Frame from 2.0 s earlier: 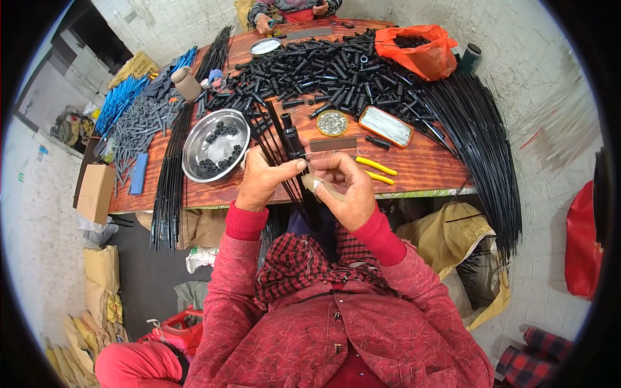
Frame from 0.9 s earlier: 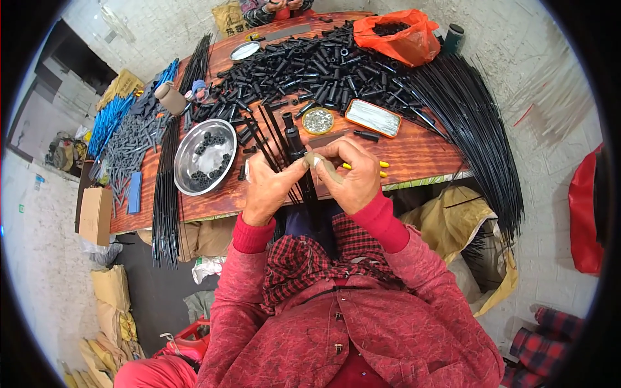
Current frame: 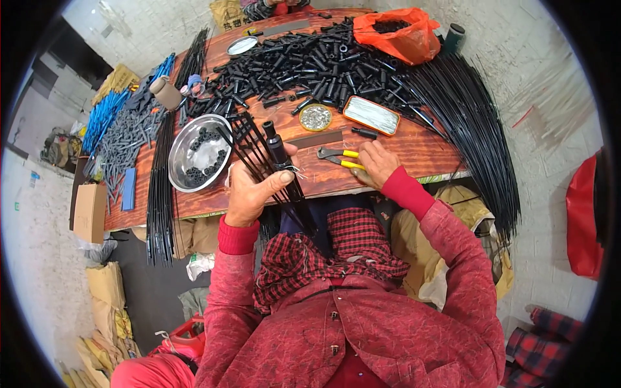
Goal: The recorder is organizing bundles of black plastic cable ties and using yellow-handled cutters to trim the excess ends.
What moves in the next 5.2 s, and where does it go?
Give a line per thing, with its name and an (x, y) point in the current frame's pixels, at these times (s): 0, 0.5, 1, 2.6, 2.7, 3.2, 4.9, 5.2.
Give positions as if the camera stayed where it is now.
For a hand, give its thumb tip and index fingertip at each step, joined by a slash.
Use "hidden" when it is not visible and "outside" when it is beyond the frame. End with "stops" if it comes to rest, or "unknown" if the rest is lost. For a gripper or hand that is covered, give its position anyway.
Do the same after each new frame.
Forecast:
black rib bundle with plastic hub: (279, 165) (284, 161) (290, 161) (294, 167) (293, 167) (288, 175) (295, 169) (300, 174)
yellow-handled cutters: (343, 158) (316, 193) (254, 245) (269, 212) (269, 213) (330, 207) (315, 190) (341, 196)
left hand: (292, 173)/(290, 150) (293, 164)/(293, 145) (300, 165)/(299, 144) (305, 171)/(304, 148) (305, 171)/(304, 149) (303, 179)/(301, 160) (308, 174)/(306, 153) (313, 180)/(312, 156)
right hand: (357, 170)/(359, 157) (364, 185)/(356, 174) (380, 166)/(353, 148) (363, 183)/(372, 185) (363, 181)/(372, 187) (360, 181)/(359, 208) (379, 201)/(375, 179) (391, 178)/(380, 221)

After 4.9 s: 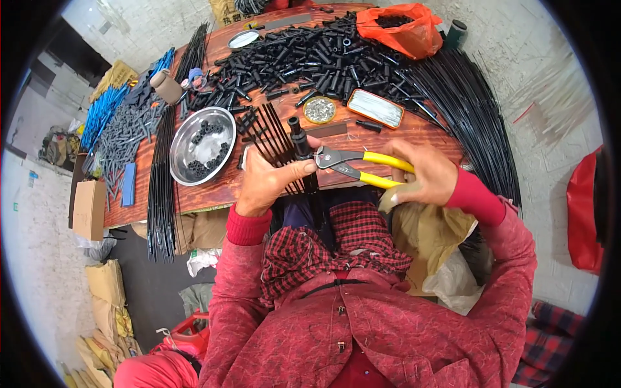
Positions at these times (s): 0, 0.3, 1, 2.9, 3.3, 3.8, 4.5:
black rib bundle with plastic hub: (302, 161) (307, 166) (303, 173) (302, 171) (294, 167) (291, 170) (293, 174)
yellow-handled cutters: (361, 166) (368, 182) (363, 193) (358, 200) (347, 192) (349, 189) (353, 193)
left hand: (315, 166)/(313, 145) (321, 172)/(320, 148) (315, 187)/(316, 162) (313, 190)/(312, 155) (306, 179)/(301, 152) (302, 182)/(300, 151) (306, 189)/(303, 164)
right hand: (386, 193)/(381, 171) (399, 170)/(387, 214) (388, 189)/(382, 235) (374, 209)/(379, 233) (361, 229)/(358, 187) (367, 225)/(368, 183) (369, 224)/(376, 209)

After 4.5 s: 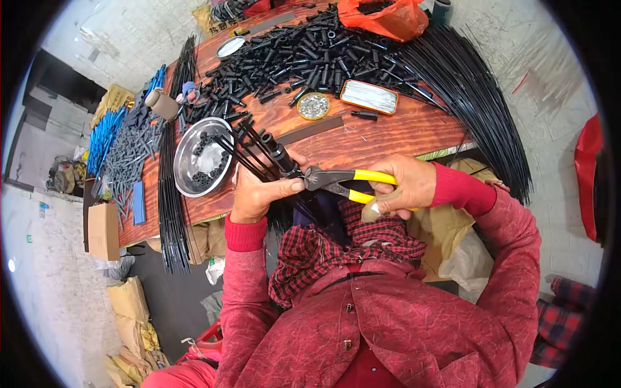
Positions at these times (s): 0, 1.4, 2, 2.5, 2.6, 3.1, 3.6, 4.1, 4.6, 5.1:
black rib bundle with plastic hub: (289, 173) (300, 162) (303, 163) (304, 164) (301, 164) (311, 173) (308, 161) (304, 163) (302, 163) (299, 165)
yellow-handled cutters: (351, 184) (361, 165) (363, 171) (364, 175) (360, 171) (372, 189) (365, 179) (362, 168) (360, 170) (356, 181)
left hand: (303, 187)/(297, 162) (315, 178)/(306, 149) (321, 177)/(319, 150) (320, 179)/(320, 151) (317, 178)/(315, 150) (326, 195)/(327, 158) (325, 171)/(323, 146) (319, 177)/(310, 150) (316, 176)/(308, 151) (314, 177)/(310, 152)
right hand: (371, 214)/(377, 198) (388, 198)/(383, 151) (394, 205)/(390, 165) (393, 175)/(390, 198) (389, 198)/(385, 171) (394, 171)/(394, 225) (385, 217)/(372, 202) (392, 179)/(366, 157) (387, 182)/(363, 163) (364, 192)/(369, 202)

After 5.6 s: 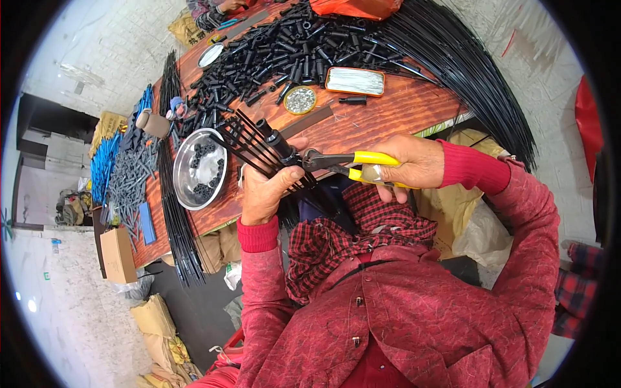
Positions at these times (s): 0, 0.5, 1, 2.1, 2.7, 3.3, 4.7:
black rib bundle with plastic hub: (289, 163) (282, 148) (271, 142) (258, 150) (249, 147) (251, 144) (277, 146)
yellow-handled cutters: (351, 166) (344, 154) (334, 147) (313, 110) (293, 102) (292, 105) (301, 104)
left hand: (302, 170)/(299, 146) (287, 152)/(286, 128) (252, 139)/(281, 123) (252, 148)/(269, 138) (245, 151)/(265, 141) (245, 148)/(266, 140) (272, 150)/(295, 132)
right hand: (371, 173)/(366, 180) (360, 164)/(350, 168) (345, 157)/(336, 158) (317, 119)/(323, 110) (308, 102)/(306, 97) (308, 103)/(305, 99) (304, 126)/(304, 138)

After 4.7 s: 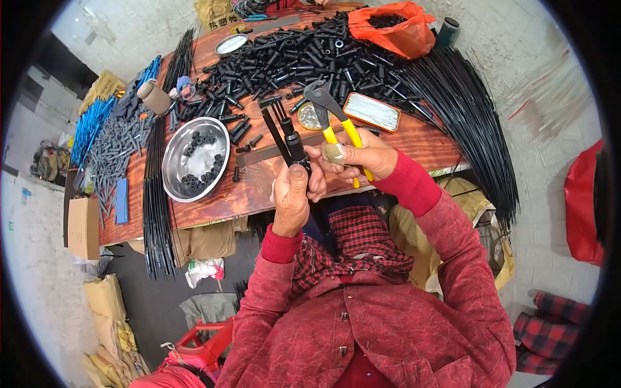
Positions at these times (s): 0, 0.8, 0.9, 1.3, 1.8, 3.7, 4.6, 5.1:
black rib bundle with plastic hub: (298, 162) (299, 174) (298, 175) (293, 172) (289, 169) (301, 169) stops
yellow-handled cutters: (336, 127) (340, 147) (341, 146) (340, 141) (336, 142) (349, 150) stops
left hand: (295, 165)/(317, 151) (321, 177)/(318, 168) (320, 176)/(318, 167) (317, 170)/(314, 165) (312, 167)/(309, 164) (304, 176)/(315, 153) (308, 176)/(317, 156) (310, 177)/(318, 156)
right hand: (335, 151)/(327, 160) (335, 170)/(327, 176) (331, 165)/(327, 176) (327, 163)/(333, 172) (326, 158)/(321, 171) (328, 172)/(315, 161) stops

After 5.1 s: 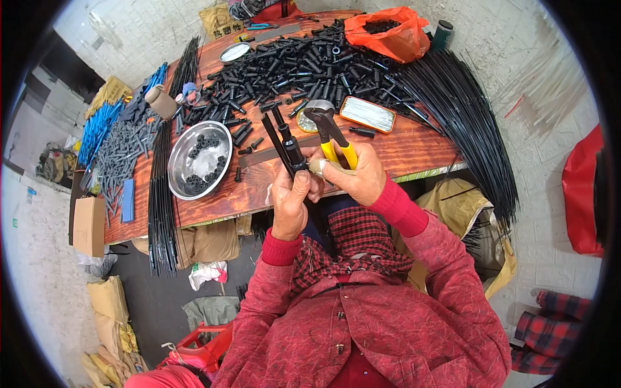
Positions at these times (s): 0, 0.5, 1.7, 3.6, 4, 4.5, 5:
yellow-handled cutters: (336, 146) (319, 150) (343, 173) (347, 175) (343, 178) (343, 177) (347, 173)
left hand: (302, 171)/(311, 153) (301, 171)/(308, 155) (293, 163)/(305, 148) (296, 164)/(310, 145) (284, 163)/(307, 148) (282, 163)/(306, 154) (287, 165)/(312, 155)
right hand: (317, 164)/(309, 155) (313, 168)/(312, 155) (347, 184)/(342, 186) (354, 187)/(349, 190) (347, 189)/(341, 194) (347, 187)/(338, 192) (354, 185)/(347, 190)

